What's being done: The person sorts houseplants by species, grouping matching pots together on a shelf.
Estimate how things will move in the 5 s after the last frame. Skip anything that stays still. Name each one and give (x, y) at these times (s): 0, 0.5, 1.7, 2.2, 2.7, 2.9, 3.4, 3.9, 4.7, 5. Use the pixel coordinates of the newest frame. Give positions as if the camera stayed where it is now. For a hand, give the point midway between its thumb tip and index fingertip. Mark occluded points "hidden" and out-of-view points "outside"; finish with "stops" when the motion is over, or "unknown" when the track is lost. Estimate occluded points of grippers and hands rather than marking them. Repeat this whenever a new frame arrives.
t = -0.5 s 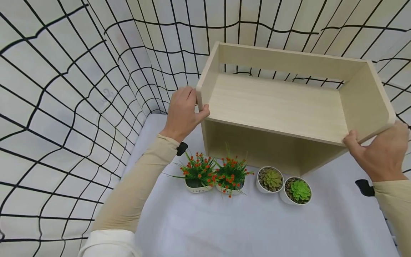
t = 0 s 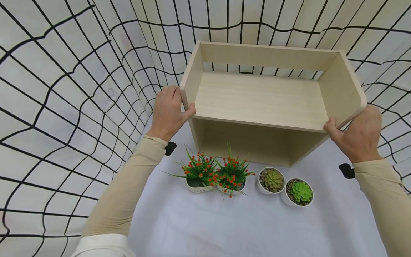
bright green succulent in white pot: (298, 193) (298, 193) (298, 193) (299, 192) (302, 193) (309, 191) (320, 176) (316, 151) (286, 102) (273, 85)
right hand: (334, 112) (333, 131) (292, 193) (291, 192) (293, 192) (300, 191) (312, 178) (309, 154) (281, 105) (268, 87)

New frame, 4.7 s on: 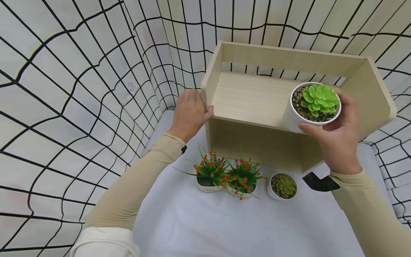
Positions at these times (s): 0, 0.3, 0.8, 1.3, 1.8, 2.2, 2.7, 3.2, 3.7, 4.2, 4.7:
bright green succulent in white pot: (313, 106) (299, 88) (275, 78) (261, 80) stops
right hand: (305, 109) (292, 90) (268, 77) (255, 77) (267, 82) (280, 95) (290, 133) (301, 168) (295, 180) (282, 183) (276, 184)

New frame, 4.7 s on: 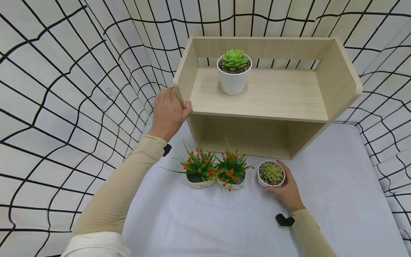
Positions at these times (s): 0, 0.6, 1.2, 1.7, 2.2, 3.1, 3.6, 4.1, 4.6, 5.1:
olive green succulent in white pot: (271, 174) (271, 175) (279, 174) (287, 164) (296, 153) (318, 104) (310, 79) (299, 71) (297, 70) (292, 71)
right hand: (263, 174) (262, 175) (269, 173) (276, 164) (285, 154) (305, 107) (298, 81) (288, 70) (286, 69) (282, 68)

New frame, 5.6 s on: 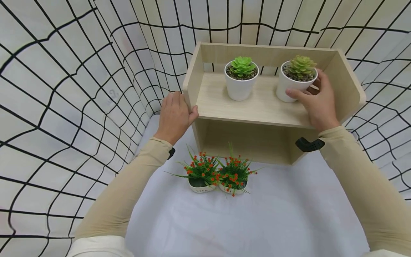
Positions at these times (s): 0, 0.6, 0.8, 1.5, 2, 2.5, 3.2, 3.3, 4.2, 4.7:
orange flower plant in oval pot: (233, 176) (233, 176) (233, 176) (233, 176) (233, 176) (233, 176) (235, 177) (236, 177) (251, 166) (261, 150)
right hand: (290, 80) (295, 118) (292, 133) (259, 171) (241, 181) (232, 182) (233, 181) (234, 181) (249, 171) (259, 155)

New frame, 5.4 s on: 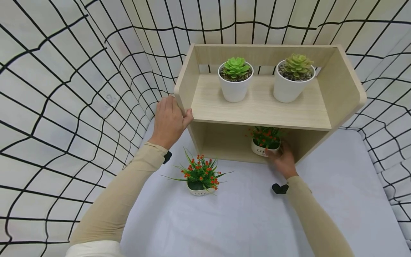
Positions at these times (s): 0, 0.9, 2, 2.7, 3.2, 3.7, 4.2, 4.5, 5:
orange flower plant in oval pot: (201, 177) (201, 177) (201, 177) (201, 177) (201, 177) (209, 173) (224, 160) (229, 152) (232, 141)
right hand: (265, 144) (271, 154) (221, 177) (203, 181) (200, 180) (207, 177) (221, 164) (223, 158) (227, 144)

